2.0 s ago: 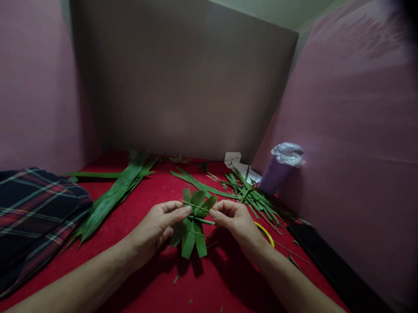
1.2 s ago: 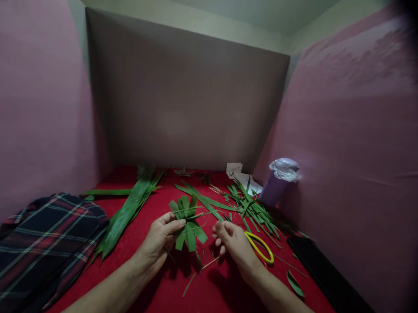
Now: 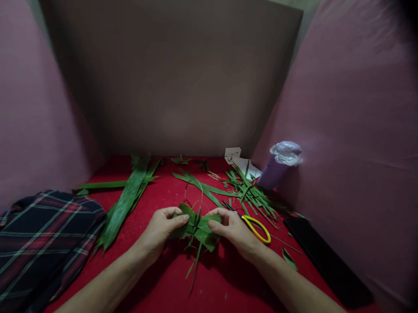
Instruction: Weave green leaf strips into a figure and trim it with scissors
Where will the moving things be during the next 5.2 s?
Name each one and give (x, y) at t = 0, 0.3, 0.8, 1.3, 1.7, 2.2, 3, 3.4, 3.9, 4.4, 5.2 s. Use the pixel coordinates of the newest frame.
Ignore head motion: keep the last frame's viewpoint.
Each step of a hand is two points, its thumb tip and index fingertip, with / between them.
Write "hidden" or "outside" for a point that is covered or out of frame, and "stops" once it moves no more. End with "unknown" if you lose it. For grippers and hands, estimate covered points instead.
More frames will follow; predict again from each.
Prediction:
woven green leaf butterfly figure: (195, 229) (199, 228) (199, 229) (195, 223) (201, 229) (200, 245) (196, 269) (192, 242) (192, 242) (191, 241) (194, 239)
left hand: (191, 215)/(186, 222) (191, 219)/(187, 222) (199, 224)/(199, 219) (194, 218)/(193, 219) (198, 222)/(196, 216) (190, 216)/(190, 212) (195, 258)/(189, 259) (191, 232)/(178, 240) (189, 230)/(179, 238) (188, 230)/(179, 239) (198, 229)/(198, 234)
right hand: (208, 222)/(208, 222) (209, 222)/(213, 224) (210, 223)/(208, 223) (209, 217)/(207, 222) (209, 218)/(210, 218) (204, 231)/(211, 233) (197, 255)/(202, 242) (214, 213)/(214, 219) (208, 225)/(213, 236) (209, 224)/(214, 235) (206, 226)/(211, 237)

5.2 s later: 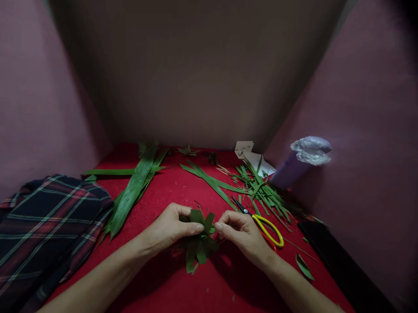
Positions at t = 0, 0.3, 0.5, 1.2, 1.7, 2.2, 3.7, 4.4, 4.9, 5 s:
woven green leaf butterfly figure: (202, 237) (201, 236) (200, 238) (198, 247) (198, 246) (201, 237) (209, 227) (207, 231) (205, 237) (205, 237)
left hand: (207, 227)/(206, 231) (204, 227)/(201, 235) (203, 225)/(201, 233) (205, 233)/(203, 235) (205, 233)/(202, 236) (205, 224)/(199, 232) (197, 220)/(193, 229) (199, 221)/(194, 228) (202, 221)/(190, 234) (202, 220)/(189, 234)
right hand: (216, 224)/(220, 236) (216, 222)/(222, 234) (218, 221)/(224, 233) (215, 228)/(219, 238) (218, 227)/(222, 238) (218, 222)/(225, 232) (222, 213)/(227, 224) (219, 218)/(225, 228) (215, 221)/(222, 231) (215, 221)/(222, 231)

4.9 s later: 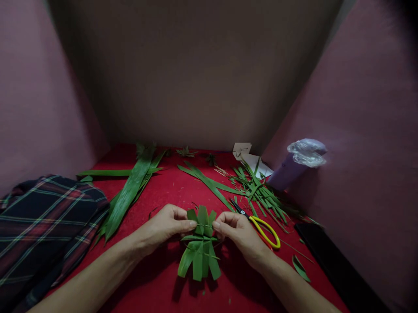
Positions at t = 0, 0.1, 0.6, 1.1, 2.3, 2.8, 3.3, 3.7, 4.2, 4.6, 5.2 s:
woven green leaf butterfly figure: (202, 239) (202, 239) (201, 240) (201, 239) (198, 242) (198, 241) (200, 233) (203, 226) (201, 229) (198, 234) (199, 234)
left hand: (199, 223)/(187, 236) (199, 222)/(185, 236) (200, 223)/(191, 235) (199, 223)/(196, 230) (202, 226)/(198, 236) (201, 226)/(197, 236) (196, 209)/(190, 227) (192, 217)/(189, 226) (195, 219)/(196, 221) (195, 221)/(195, 230) (196, 220)/(193, 230)
right hand: (213, 222)/(220, 233) (213, 222)/(220, 233) (212, 222)/(219, 231) (212, 222)/(219, 231) (209, 224)/(217, 234) (209, 225)/(217, 233) (214, 217)/(220, 229) (218, 213)/(223, 225) (217, 216)/(222, 228) (213, 219)/(220, 232) (214, 218)/(220, 230)

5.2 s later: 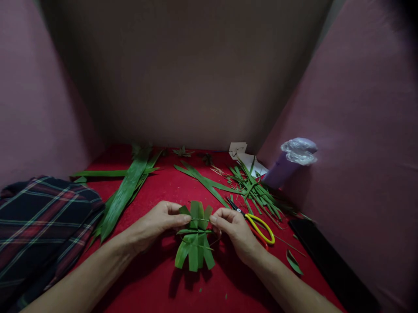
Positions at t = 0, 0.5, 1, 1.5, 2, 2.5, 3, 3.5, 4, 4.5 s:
left hand: (193, 218)/(189, 228) (197, 221)/(187, 229) (197, 223)/(193, 231) (194, 219)/(188, 230) (194, 221)/(183, 234) (192, 222)/(180, 233) (195, 221)/(192, 224) (195, 221)/(193, 227) (191, 216)/(184, 222) (190, 217)/(183, 222)

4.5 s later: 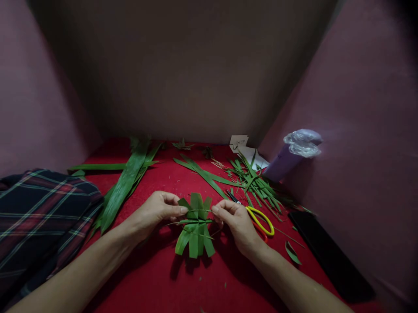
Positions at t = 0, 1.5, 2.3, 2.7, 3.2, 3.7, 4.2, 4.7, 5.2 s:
woven green leaf butterfly figure: (196, 223) (197, 228) (202, 202) (202, 202) (204, 204) (203, 204) (204, 206) (204, 207) (203, 210)
left hand: (189, 210)/(182, 215) (189, 215)/(182, 222) (185, 197)/(191, 202) (186, 200)/(187, 205) stops
right hand: (213, 207)/(219, 218) (210, 222)/(206, 211) (214, 207)/(214, 214) (213, 210)/(210, 211) (215, 208)/(214, 208) (215, 211)/(215, 207) (215, 212)/(212, 214) (215, 213)/(212, 215) (212, 216)/(214, 220)

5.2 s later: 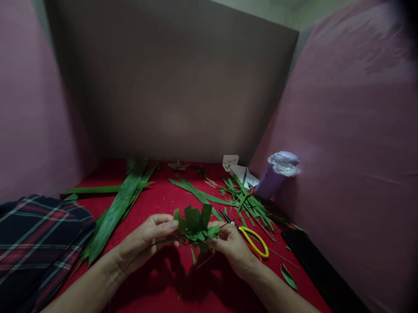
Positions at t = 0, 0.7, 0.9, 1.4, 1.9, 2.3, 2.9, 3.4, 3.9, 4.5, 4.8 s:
woven green leaf butterfly figure: (197, 232) (201, 223) (203, 218) (208, 211) (190, 229) (186, 226) (189, 230) (191, 239) (198, 225) (199, 219) (200, 218)
left hand: (179, 222)/(182, 230) (152, 191)/(162, 198) (133, 182)/(142, 188) (159, 197)/(169, 211) (180, 227)/(180, 222) (176, 226)/(176, 218) (180, 229)/(183, 221) (186, 233)/(186, 225) (173, 214)/(177, 207) (191, 231)/(188, 225) (187, 231)/(187, 225)
right hand: (206, 238)/(208, 242) (209, 229)/(208, 234) (211, 224)/(211, 228) (218, 218)/(213, 215) (212, 227)/(198, 224) (218, 217)/(216, 209) (204, 226)/(203, 227) (202, 235)/(203, 235) (209, 225)/(211, 222) (211, 224)/(211, 217) (207, 228)/(206, 221)

